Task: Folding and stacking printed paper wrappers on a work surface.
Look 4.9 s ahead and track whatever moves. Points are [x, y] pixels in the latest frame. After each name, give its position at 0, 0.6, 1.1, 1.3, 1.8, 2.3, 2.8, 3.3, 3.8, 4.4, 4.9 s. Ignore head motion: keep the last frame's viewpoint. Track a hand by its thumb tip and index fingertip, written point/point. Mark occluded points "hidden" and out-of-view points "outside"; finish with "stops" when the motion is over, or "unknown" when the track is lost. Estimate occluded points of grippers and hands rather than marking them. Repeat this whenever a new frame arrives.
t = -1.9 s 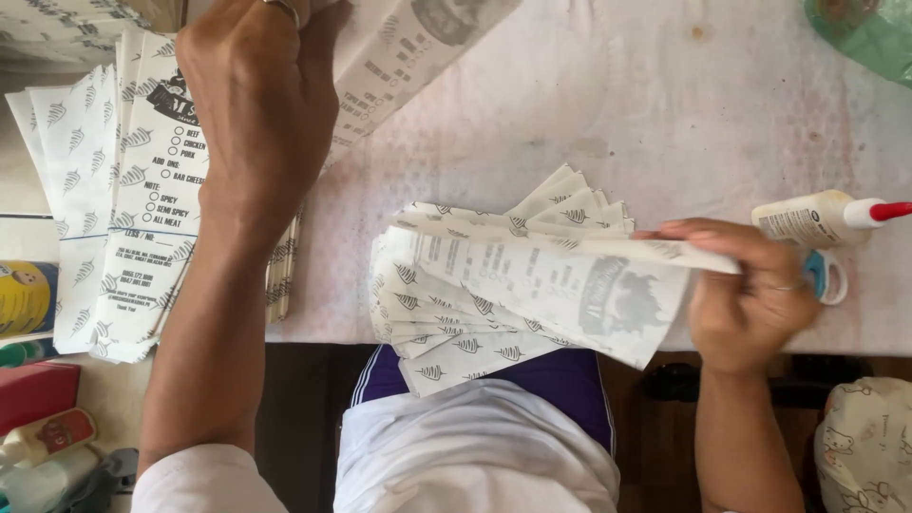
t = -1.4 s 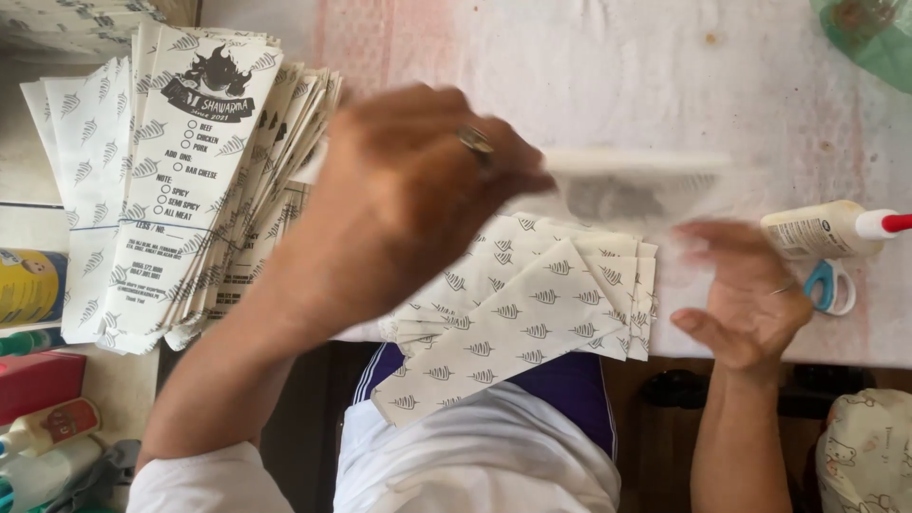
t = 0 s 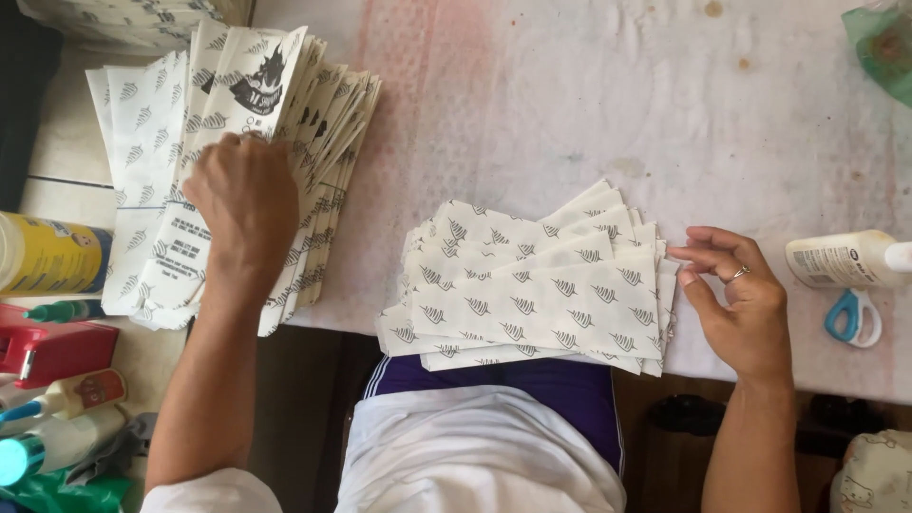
printed white paper wrapper: [231, 171] [246, 153] [618, 249] [563, 244] [550, 254] [561, 255] [560, 277] [549, 316] [603, 319] [556, 307] hidden
printed white paper wrapper: hidden hidden hidden hidden hidden hidden hidden [518, 223] [457, 178] [585, 199] [616, 304]
left hand: [255, 156]/[266, 187] [297, 155]/[273, 142] [579, 206]/[570, 212] [563, 259]/[568, 188] [536, 303]/[530, 276] [526, 272]/[521, 262] [538, 268]/[532, 257] [489, 220]/[484, 211] [448, 154]/[439, 153] [550, 240]/[533, 233] [537, 259]/[521, 255]
right hand: [686, 272]/[676, 253] [686, 279]/[678, 263] [715, 280]/[772, 177] [654, 256]/[694, 208] [680, 253]/[671, 228] [702, 253]/[681, 231] [662, 264]/[674, 242] [669, 314]/[679, 310] [755, 313]/[768, 314] [722, 282]/[777, 239] [792, 367]/[829, 351]

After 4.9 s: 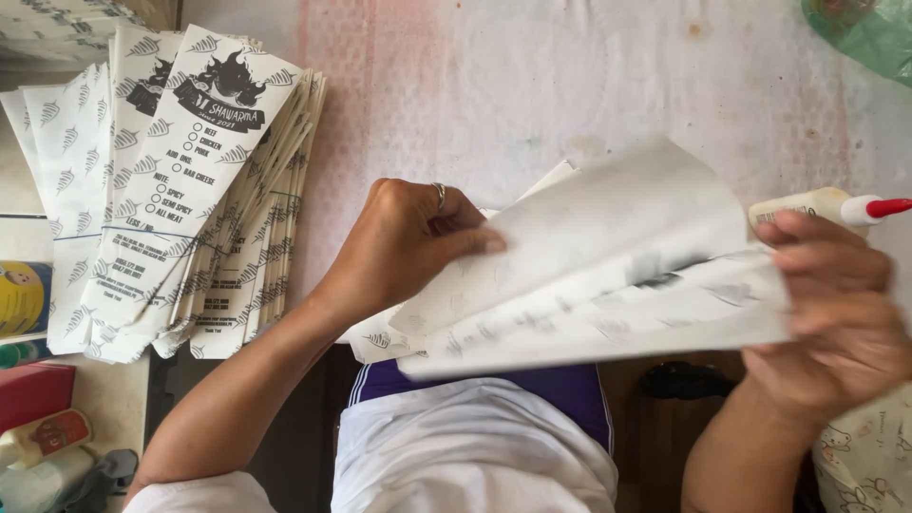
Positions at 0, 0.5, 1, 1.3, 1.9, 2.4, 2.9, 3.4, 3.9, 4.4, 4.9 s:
printed white paper wrapper: [584, 285] [639, 287] [505, 265] [534, 307] [534, 307] [534, 307] [534, 307] [534, 307] hidden hidden hidden
printed white paper wrapper: [185, 174] [185, 174] [185, 174] [188, 180] [521, 220] [514, 249] [513, 248] [516, 247] [541, 271] [613, 272] [553, 280]
left hand: [502, 247]/[485, 244] [500, 311]/[490, 332] [377, 271]/[365, 260] [226, 178]/[200, 188] [459, 170]/[481, 157] [510, 295]/[501, 262] [508, 287]/[495, 276] [507, 282]/[498, 275] [515, 260]/[500, 268] [494, 253]/[473, 249] [414, 161]/[382, 161]
right hand: [760, 331]/[794, 312] [845, 246]/[860, 237] [622, 287]/[613, 272] [631, 277]/[607, 298] [673, 283]/[738, 148] [633, 239]/[647, 203] [649, 234]/[644, 213] [656, 236]/[649, 222] [653, 260]/[684, 212] [742, 283]/[760, 265] [665, 285]/[672, 272]

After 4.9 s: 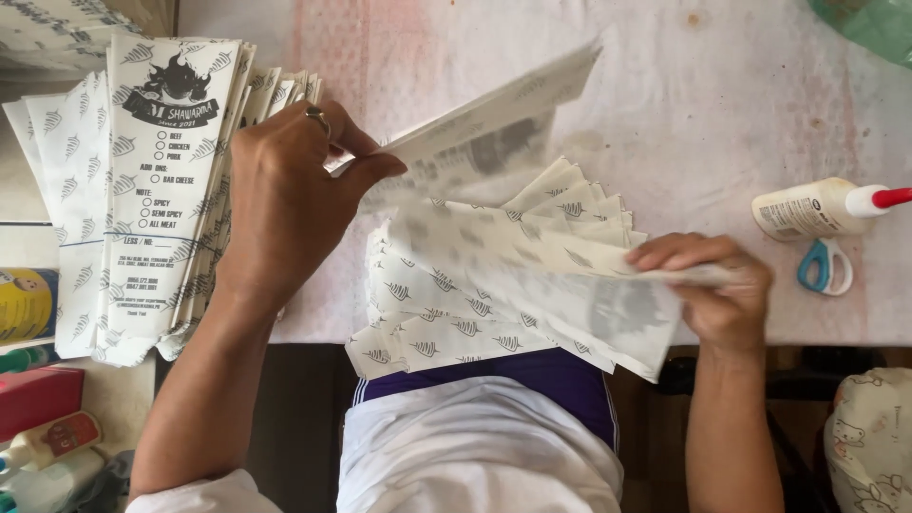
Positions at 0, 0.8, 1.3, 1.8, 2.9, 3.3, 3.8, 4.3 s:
printed white paper wrapper: [549, 278] [487, 191] stops
printed white paper wrapper: [442, 143] [588, 276] [521, 277] [511, 329] hidden hidden hidden hidden
printed white paper wrapper: hidden [514, 183] [407, 121] [515, 271] [501, 271] stops
printed white paper wrapper: [160, 185] [160, 185] [160, 185] [160, 185] [160, 185] [160, 185] [166, 184] [191, 112]
left hand: [405, 161]/[373, 162] [452, 209]/[443, 195] [385, 101]/[351, 110] [490, 223]/[485, 224] [288, 143]/[283, 143] [228, 172]/[171, 168] [231, 146]/[202, 196] [196, 59]/[224, 103]
right hand: [663, 281]/[670, 268] [787, 284]/[787, 267] [651, 275]/[639, 276] [653, 256]/[691, 214] [624, 244]/[628, 236] [629, 252]/[601, 261] [635, 255]/[616, 255] [653, 244]/[640, 246]

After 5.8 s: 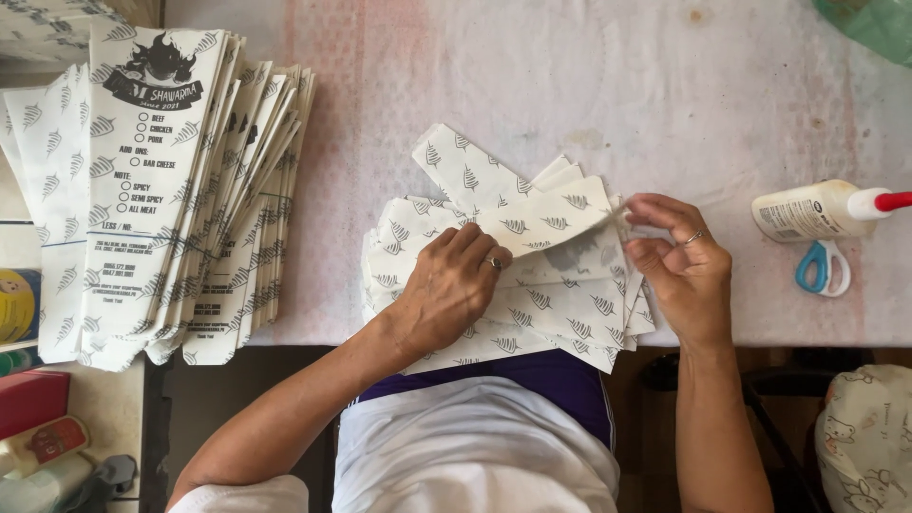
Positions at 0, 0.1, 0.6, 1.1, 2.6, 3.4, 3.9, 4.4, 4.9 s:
printed white paper wrapper: [506, 239] [513, 251] [521, 282] [555, 322] [497, 320] [497, 320] hidden hidden hidden
printed white paper wrapper: hidden hidden hidden [536, 243] [529, 277] [522, 327] [507, 339] hidden hidden
printed white paper wrapper: hidden hidden hidden hidden hidden [393, 112] [527, 282] [499, 281] [492, 274]
left hand: [501, 256]/[497, 261] [503, 255]/[497, 263] [509, 268]/[495, 264] [499, 261]/[478, 254] [508, 262]/[481, 251] [378, 113]/[368, 111] [508, 272]/[513, 263] [464, 304]/[445, 258] [186, 167]/[194, 205]
right hand: [627, 241]/[638, 205] [615, 248]/[636, 201] [611, 273]/[632, 250] [699, 290]/[695, 288] [656, 244]/[691, 259] [656, 276]/[669, 266] [688, 265]/[674, 254] [571, 336]/[560, 306] [570, 323]/[562, 300]

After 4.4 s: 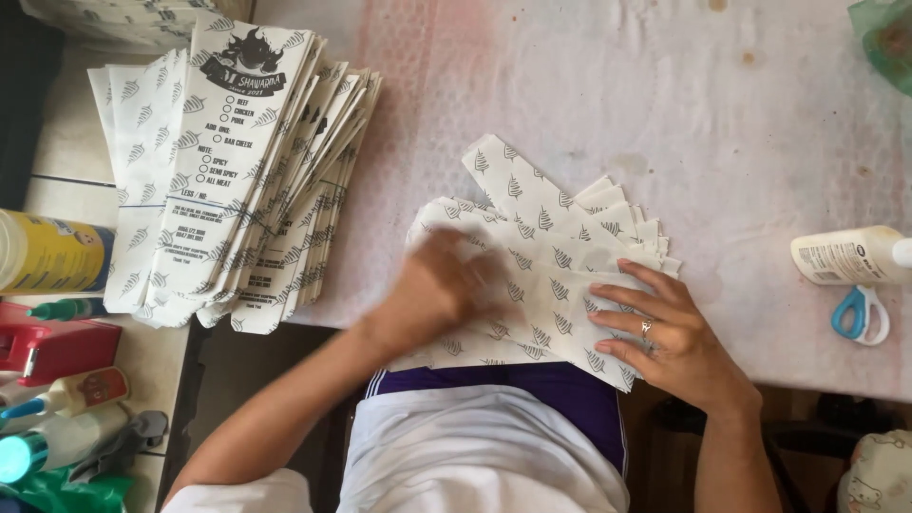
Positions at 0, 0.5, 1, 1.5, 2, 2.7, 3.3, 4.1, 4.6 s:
printed white paper wrapper: [222, 154] [229, 155] [320, 84] [557, 268] [552, 263] [555, 279] [565, 288] [796, 262] [562, 270]
printed white paper wrapper: hidden hidden hidden hidden hidden hidden hidden [537, 281] [531, 304]
left hand: [500, 303]/[486, 256] [254, 147]/[257, 183] [311, 82]/[327, 80] [562, 314]/[567, 265] [550, 293]/[538, 288] [543, 273]/[529, 273] [553, 292]/[535, 286] [529, 259]/[506, 271] [530, 348]/[504, 336]
right hand: [600, 347]/[592, 316] [600, 334]/[595, 311] [617, 310]/[618, 280] [654, 274]/[697, 226] [683, 263]/[686, 233] [694, 285]/[685, 253] [666, 294]/[710, 269] outside [691, 293]/[690, 291]

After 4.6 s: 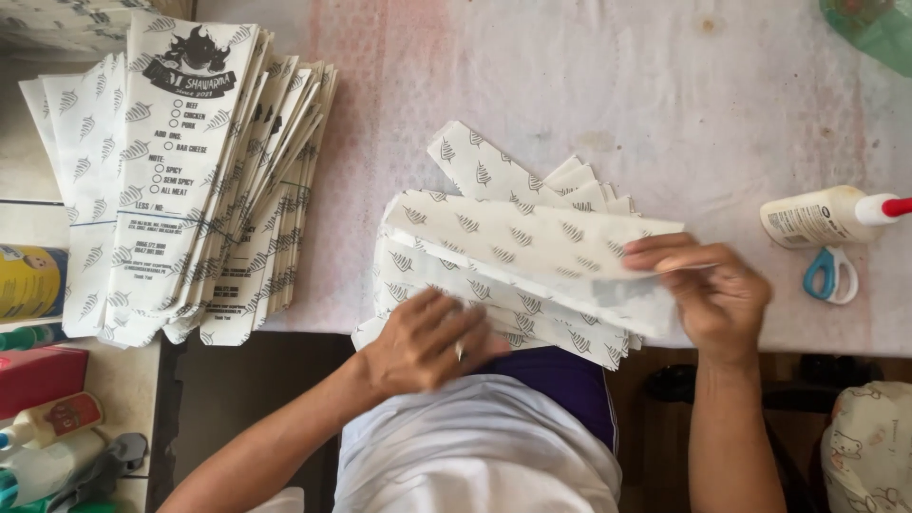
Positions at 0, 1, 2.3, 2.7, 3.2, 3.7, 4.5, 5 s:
printed white paper wrapper: [534, 259] [505, 270] [505, 270] hidden hidden hidden hidden hidden
printed white paper wrapper: [171, 160] [181, 165] [534, 256] [523, 268] stops
printed white paper wrapper: hidden hidden [178, 163] [179, 178] [244, 115] [257, 100] [537, 251] [537, 251]
printed white paper wrapper: hidden hidden hidden hidden hidden [244, 86] [292, 113] [292, 113]
left hand: [509, 341]/[482, 330] [219, 139]/[219, 185] [521, 283]/[503, 256] [243, 147]/[204, 146] [268, 107]/[285, 140] [308, 77]/[289, 127] [536, 294]/[541, 256] [527, 261]/[509, 269]
right hand: [664, 272]/[662, 270] [645, 314]/[632, 300] [640, 266]/[652, 247] [627, 307]/[630, 276] [631, 286]/[633, 262] [648, 284]/[650, 264] [639, 254]/[659, 219] [670, 245]/[656, 225]

